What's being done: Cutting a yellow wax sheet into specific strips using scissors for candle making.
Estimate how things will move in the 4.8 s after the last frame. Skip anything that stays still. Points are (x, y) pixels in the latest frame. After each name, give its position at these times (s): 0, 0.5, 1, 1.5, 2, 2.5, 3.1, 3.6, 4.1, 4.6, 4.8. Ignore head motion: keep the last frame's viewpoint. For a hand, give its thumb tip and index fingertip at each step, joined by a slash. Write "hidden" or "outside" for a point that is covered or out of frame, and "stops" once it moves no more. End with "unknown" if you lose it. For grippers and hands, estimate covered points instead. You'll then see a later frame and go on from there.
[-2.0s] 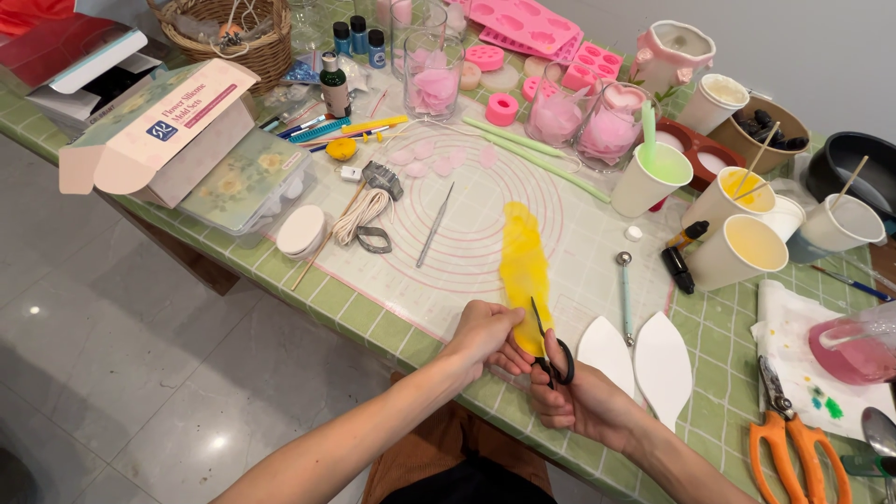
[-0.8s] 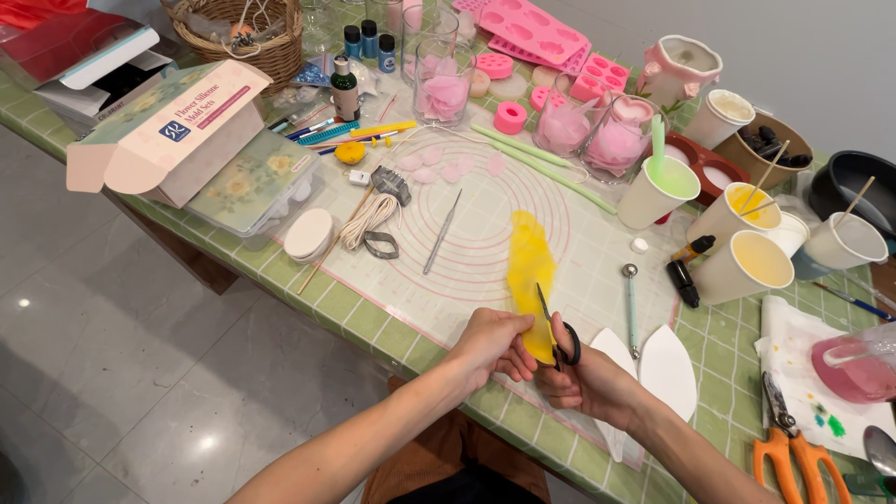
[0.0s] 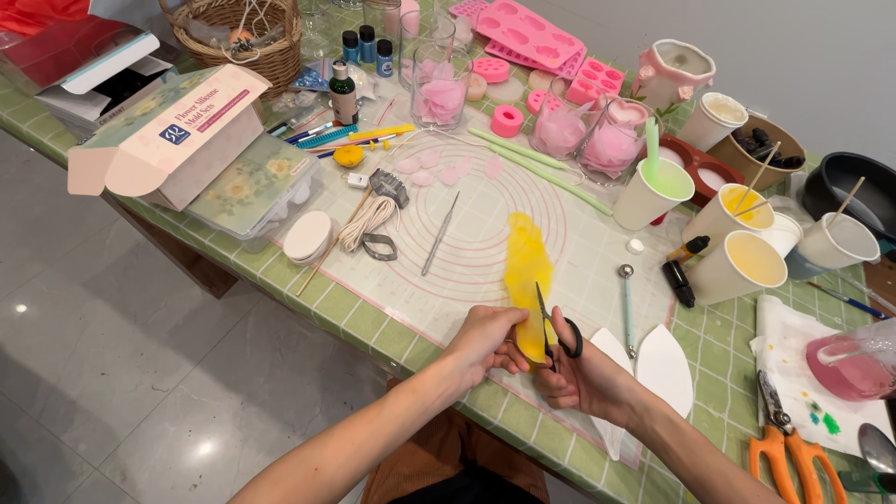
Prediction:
black-handled scissors: (553, 330) (553, 317) (554, 312) (555, 306) (555, 297) (555, 288) (553, 271) (552, 260) (555, 259) (561, 245) (563, 246)
yellow wax sheet: (528, 284) (529, 287) (529, 290) (531, 293) (532, 297) (534, 299) (533, 300) (534, 303) (530, 303) stops
left hand: (521, 311)/(532, 333) (523, 316)/(533, 337) (527, 318)/(535, 339) (530, 320)/(547, 338) (531, 321)/(550, 332) (531, 325)/(539, 341) (531, 324)/(538, 343) (528, 324)/(537, 344) (519, 318)/(529, 336) (523, 209)/(507, 220) (535, 213)/(520, 218)
right hand: (558, 310)/(550, 366) (558, 298)/(549, 353) (560, 291)/(555, 350) (559, 288)/(557, 337) (559, 279)/(555, 327) (558, 268)/(552, 316) (558, 251)/(548, 300) (556, 242)/(558, 289) (557, 237)/(559, 287) (566, 228)/(572, 277) (568, 227)/(571, 278)

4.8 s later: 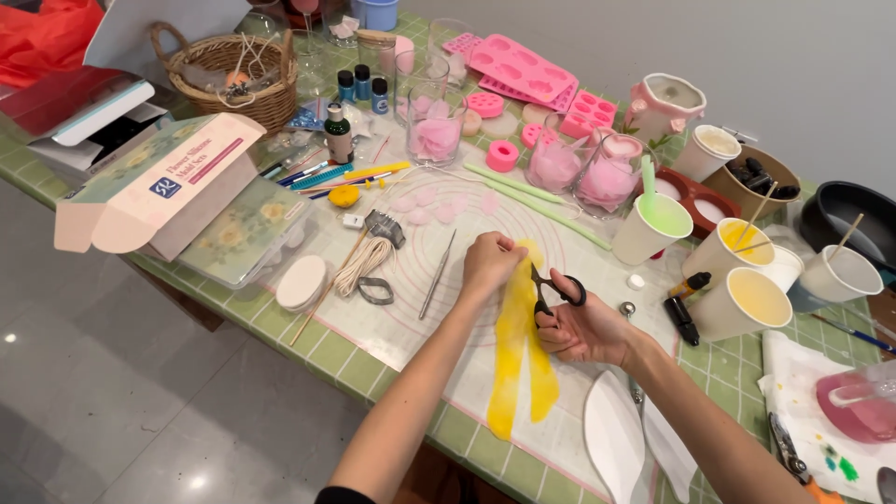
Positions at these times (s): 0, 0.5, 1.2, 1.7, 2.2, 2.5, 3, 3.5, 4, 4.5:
black-handled scissors: (552, 290) (546, 289) (536, 268) (557, 259) (555, 255) (556, 270) (537, 328) (484, 353) stops
yellow wax sheet: (518, 339) (508, 329) (508, 329) (505, 314) (497, 327) (466, 291) (465, 259) (441, 321) stops
long tapered yellow wax strip: hidden hidden hidden (556, 333) (562, 361) (540, 333) stops
left hand: (524, 252)/(509, 256) (508, 242)/(502, 244) (510, 244)/(504, 247) (514, 232)/(508, 233) (506, 288)/(517, 294) (469, 278)/(466, 267) (480, 247)/(479, 231) (446, 313)/(439, 294) (441, 316)/(430, 296) (439, 310)/(429, 297)
right hand: (556, 271)/(561, 323) (552, 274)/(554, 326) (539, 253)/(541, 298) (534, 274)/(528, 283) (527, 269)/(522, 277) (540, 267)/(525, 291) (572, 309)/(522, 382) (499, 324)/(488, 407) (489, 331)/(499, 392) (490, 329)/(498, 395)

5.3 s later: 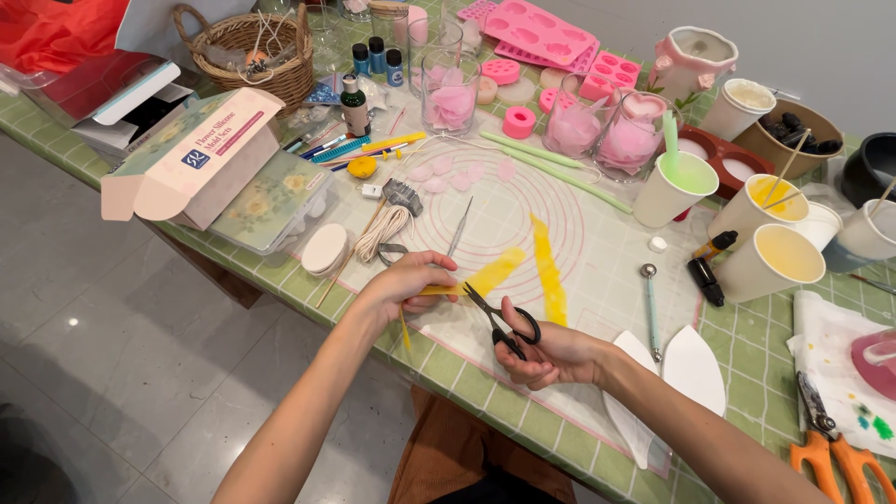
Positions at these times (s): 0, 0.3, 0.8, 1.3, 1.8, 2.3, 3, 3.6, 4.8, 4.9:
black-handled scissors: (500, 321) (506, 342) (485, 316) (527, 285) (600, 277) (651, 278) (699, 297) (675, 292) (699, 297) (705, 301)
yellow wax sheet: (448, 290) (448, 296) (444, 297) (440, 275) (531, 299) (586, 294) (617, 320) (605, 326) (634, 308) (635, 304)
short yellow wax piece: hidden hidden hidden (494, 250) (485, 254) (478, 257) (619, 309) hidden hidden hidden
left hand: (449, 279)/(451, 267) (447, 286)/(450, 272) (447, 286)/(442, 272) (454, 253)/(451, 221) (528, 276)/(517, 225) (478, 233)/(454, 211) (621, 319)/(678, 307) (628, 317)/(661, 305) (664, 259)/(673, 229) (639, 252)/(634, 244)
right hand: (509, 301)/(518, 364) (519, 314)/(522, 395) (496, 296)/(502, 361) (536, 276)/(495, 331) (569, 292)/(546, 286) (615, 284)/(602, 277) (668, 300)/(644, 289) (658, 299)/(636, 300) (647, 302)/(634, 273) (653, 301)/(641, 269)

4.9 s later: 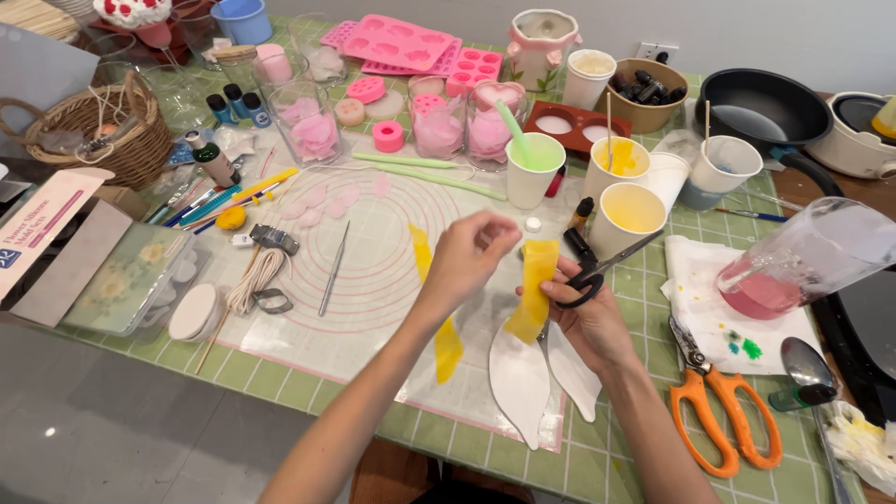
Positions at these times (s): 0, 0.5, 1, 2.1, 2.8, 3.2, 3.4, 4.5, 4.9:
black-handled scissors: (596, 273) (598, 276) (608, 283) (587, 274) (557, 298) (540, 311) stops
yellow wax sheet: (533, 291) (533, 290) (522, 296) (496, 269) stops
left hand: (523, 239)/(520, 231) (531, 255)/(532, 256) (541, 281)/(543, 286) (509, 261)/(516, 268) (508, 252)/(509, 265) (508, 259)/(502, 269) stops
right hand: (546, 285)/(535, 253) (549, 286)/(545, 262) (569, 274)/(565, 262) (571, 288)/(551, 292) (566, 296)/(541, 330) (537, 324)/(543, 344) (532, 330)/(545, 347) stops

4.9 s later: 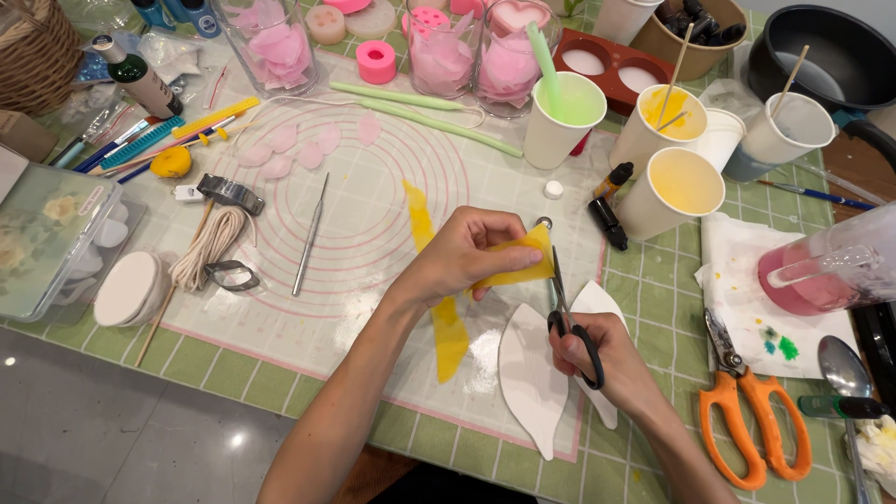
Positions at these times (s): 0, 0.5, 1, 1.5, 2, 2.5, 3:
right hand: (564, 340)/(569, 361) (567, 336)/(563, 360) (562, 340)/(568, 363) (574, 335)/(564, 363) (553, 331)/(565, 360) (560, 339)/(562, 362) (549, 330)/(562, 357)

